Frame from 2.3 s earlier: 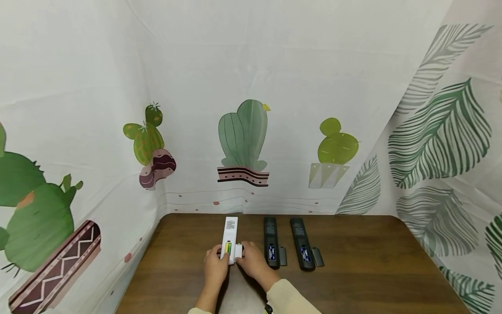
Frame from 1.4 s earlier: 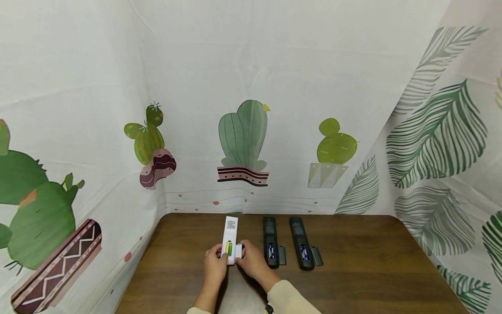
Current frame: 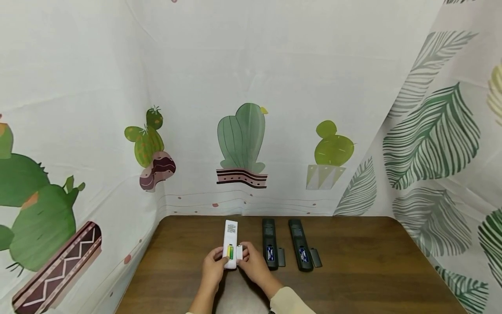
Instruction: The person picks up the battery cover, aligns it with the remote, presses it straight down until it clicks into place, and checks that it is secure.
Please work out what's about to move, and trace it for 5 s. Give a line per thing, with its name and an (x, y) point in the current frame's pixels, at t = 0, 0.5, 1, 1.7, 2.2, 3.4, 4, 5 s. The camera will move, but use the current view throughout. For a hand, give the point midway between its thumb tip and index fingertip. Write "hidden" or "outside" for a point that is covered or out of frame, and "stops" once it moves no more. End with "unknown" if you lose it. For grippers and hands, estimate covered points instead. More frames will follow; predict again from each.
white remote control: (230, 244) (231, 244) (232, 241) (240, 242) (244, 243) (250, 243) stops
white battery cover: (239, 253) (241, 253) (242, 252) (248, 247) (252, 246) (252, 249) (252, 250) (252, 253)
left hand: (227, 253) (228, 255) (230, 253) (236, 255) (241, 256) (246, 256) (247, 256) (249, 258)
right hand: (240, 254) (242, 255) (244, 252) (249, 247) (254, 247) (254, 245) (254, 247) (256, 249)

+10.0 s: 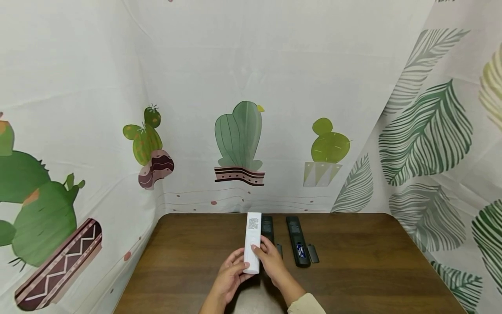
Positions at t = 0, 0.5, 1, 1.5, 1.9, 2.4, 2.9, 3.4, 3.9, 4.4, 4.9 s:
white remote control: (253, 242) (252, 243) (250, 243) (246, 243) (243, 242) (240, 242) (238, 242) stops
white battery cover: (252, 253) (252, 254) (249, 254) (245, 252) (242, 251) (240, 250) (238, 250) stops
left hand: (249, 257) (248, 257) (247, 258) (243, 256) (240, 255) (237, 255) stops
right hand: (256, 241) (257, 243) (256, 244) (253, 246) (249, 249) (246, 252) (245, 254) stops

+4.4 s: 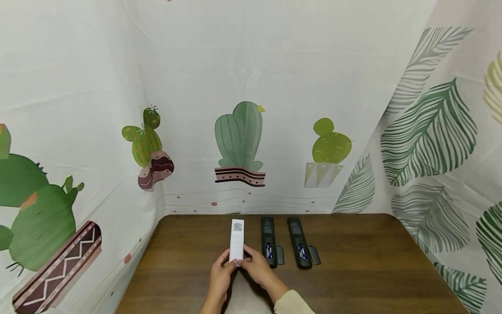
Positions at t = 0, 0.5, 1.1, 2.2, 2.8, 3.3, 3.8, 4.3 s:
left hand: (234, 257) (234, 256) (233, 257) (232, 257) (232, 252) (236, 252) (240, 252) (246, 253)
right hand: (242, 255) (242, 255) (242, 257) (243, 259) (247, 253) (253, 248) (262, 244) (270, 244)

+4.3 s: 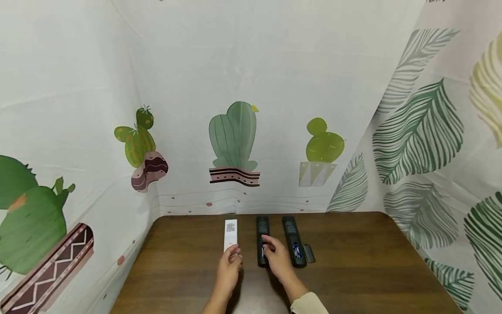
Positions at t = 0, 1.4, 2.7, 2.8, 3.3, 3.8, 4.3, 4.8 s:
left hand: (241, 253) (251, 255) (259, 258) (259, 259) (257, 257) (259, 256) stops
right hand: (265, 243) (275, 247) (273, 250) stops

